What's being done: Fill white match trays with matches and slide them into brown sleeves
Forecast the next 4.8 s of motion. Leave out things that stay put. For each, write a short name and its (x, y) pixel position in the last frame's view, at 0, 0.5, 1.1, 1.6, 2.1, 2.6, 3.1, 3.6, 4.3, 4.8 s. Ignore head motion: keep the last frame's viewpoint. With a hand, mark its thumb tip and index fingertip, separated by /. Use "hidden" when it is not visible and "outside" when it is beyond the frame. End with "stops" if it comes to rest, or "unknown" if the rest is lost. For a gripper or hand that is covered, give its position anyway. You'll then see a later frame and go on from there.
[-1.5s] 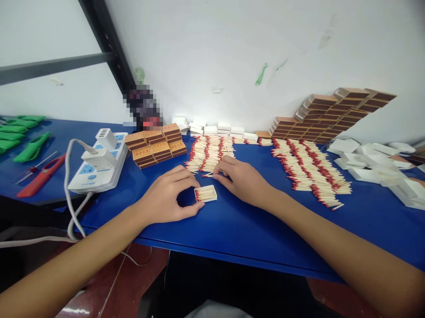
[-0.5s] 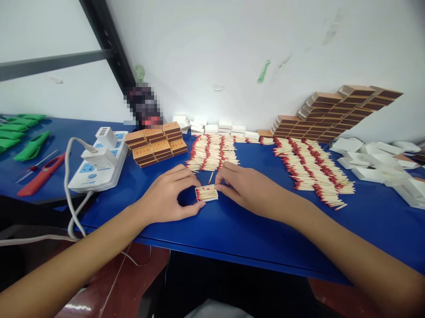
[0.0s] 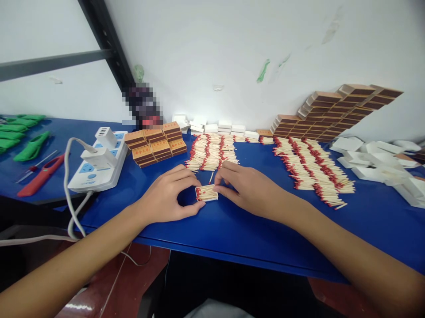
right hand: (215, 187)/(219, 187) (212, 188)/(213, 191) (215, 191)/(204, 199) (219, 191)/(210, 196) (219, 196)/(204, 197) (220, 193)/(205, 195) (219, 190)/(207, 194) (214, 177)/(216, 178) (213, 174)/(209, 172) (213, 176)/(218, 176)

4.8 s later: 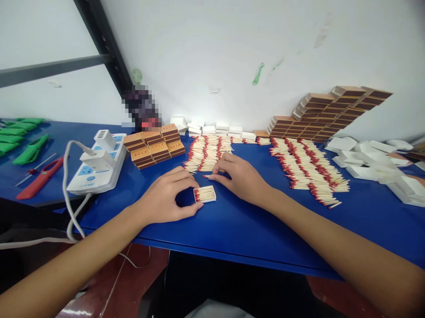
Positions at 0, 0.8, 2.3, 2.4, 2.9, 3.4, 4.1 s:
red-tipped match: (209, 177) (204, 190) hidden hidden hidden hidden hidden
red-tipped match: hidden hidden (216, 175) (212, 179) (204, 189) hidden hidden
right hand: (211, 176)/(215, 176) (207, 191)/(211, 192) (224, 174)/(223, 177) (221, 178)/(220, 180) (209, 185)/(211, 188) (213, 188)/(206, 192) (232, 172)/(230, 175)

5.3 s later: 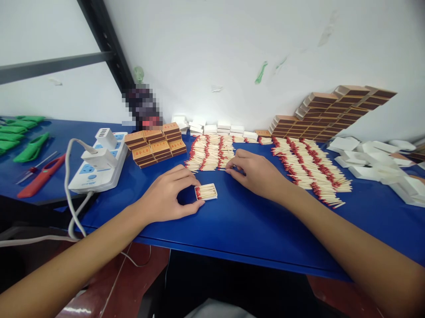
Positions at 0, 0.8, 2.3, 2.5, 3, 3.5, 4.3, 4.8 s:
white match tray with matches: (206, 192) (206, 192) (206, 192) (206, 192) (207, 192) (207, 193) (236, 161) (249, 155)
left hand: (203, 200)/(202, 190) (203, 201)/(202, 191) (203, 200)/(202, 190) (203, 200)/(203, 189) (204, 200)/(204, 189) (203, 200)/(204, 189) (232, 170)/(229, 160) (245, 164)/(243, 159)
right hand: (230, 168)/(228, 173) (228, 171)/(228, 174) (223, 195)/(216, 201) (225, 195)/(219, 202) (226, 194)/(211, 194) (226, 196)/(212, 200) (247, 173)/(241, 162) (260, 159)/(256, 151)

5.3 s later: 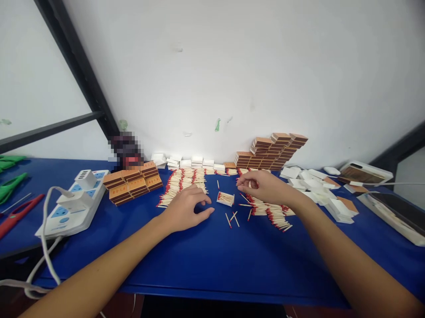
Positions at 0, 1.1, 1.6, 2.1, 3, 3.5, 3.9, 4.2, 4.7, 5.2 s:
white match tray with matches: (226, 199) (216, 202) (222, 208) stops
red-tipped match: (244, 197) (236, 201) (234, 192) (223, 205) hidden hidden hidden hidden hidden hidden
left hand: (213, 210)/(211, 207) (220, 210)/(217, 194) (223, 212)/(216, 214) (221, 214)/(222, 205) (221, 215)/(217, 207) stops
right hand: (238, 188)/(239, 189) (237, 199)/(235, 199) (236, 191)/(239, 195) (224, 203)/(224, 208) (222, 209)/(220, 210) (222, 209)/(223, 211) (222, 211)/(224, 214) (221, 210)/(223, 214) (221, 211)/(226, 213) (226, 208)/(229, 209)

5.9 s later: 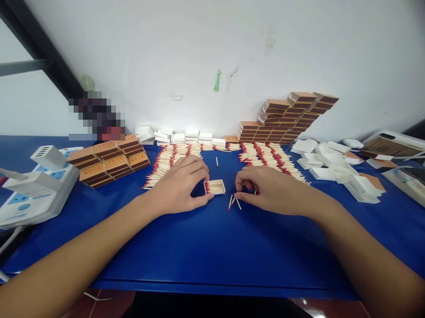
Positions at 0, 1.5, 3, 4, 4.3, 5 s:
red-tipped match: (238, 204) (238, 204) (232, 194) hidden hidden hidden
red-tipped match: hidden hidden hidden (247, 184) (247, 184) (218, 187)
right hand: (237, 194)/(243, 195) (232, 197)/(236, 203) (237, 193)/(242, 199) (244, 177)/(251, 183) (245, 181)/(253, 187) (223, 184)/(225, 187)

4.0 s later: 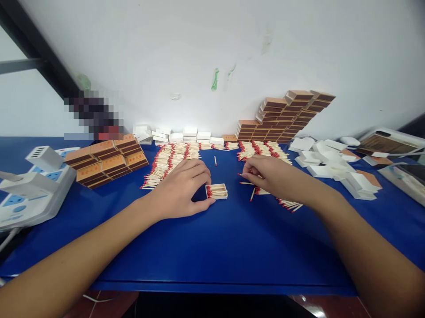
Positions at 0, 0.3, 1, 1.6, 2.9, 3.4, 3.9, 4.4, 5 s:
red-tipped match: (246, 183) (246, 183) (217, 187) hidden hidden hidden hidden hidden hidden
red-tipped match: (215, 161) (215, 161) (215, 161) (215, 161) (215, 161) (215, 161) (215, 166) (215, 187) hidden
right hand: (243, 176)/(250, 182) (245, 180)/(252, 186) (223, 183)/(224, 186) (225, 188)/(227, 192) (226, 186)/(226, 189) (226, 166)/(218, 166) (216, 165)/(221, 170) (220, 186)/(220, 190) (221, 185)/(223, 189)

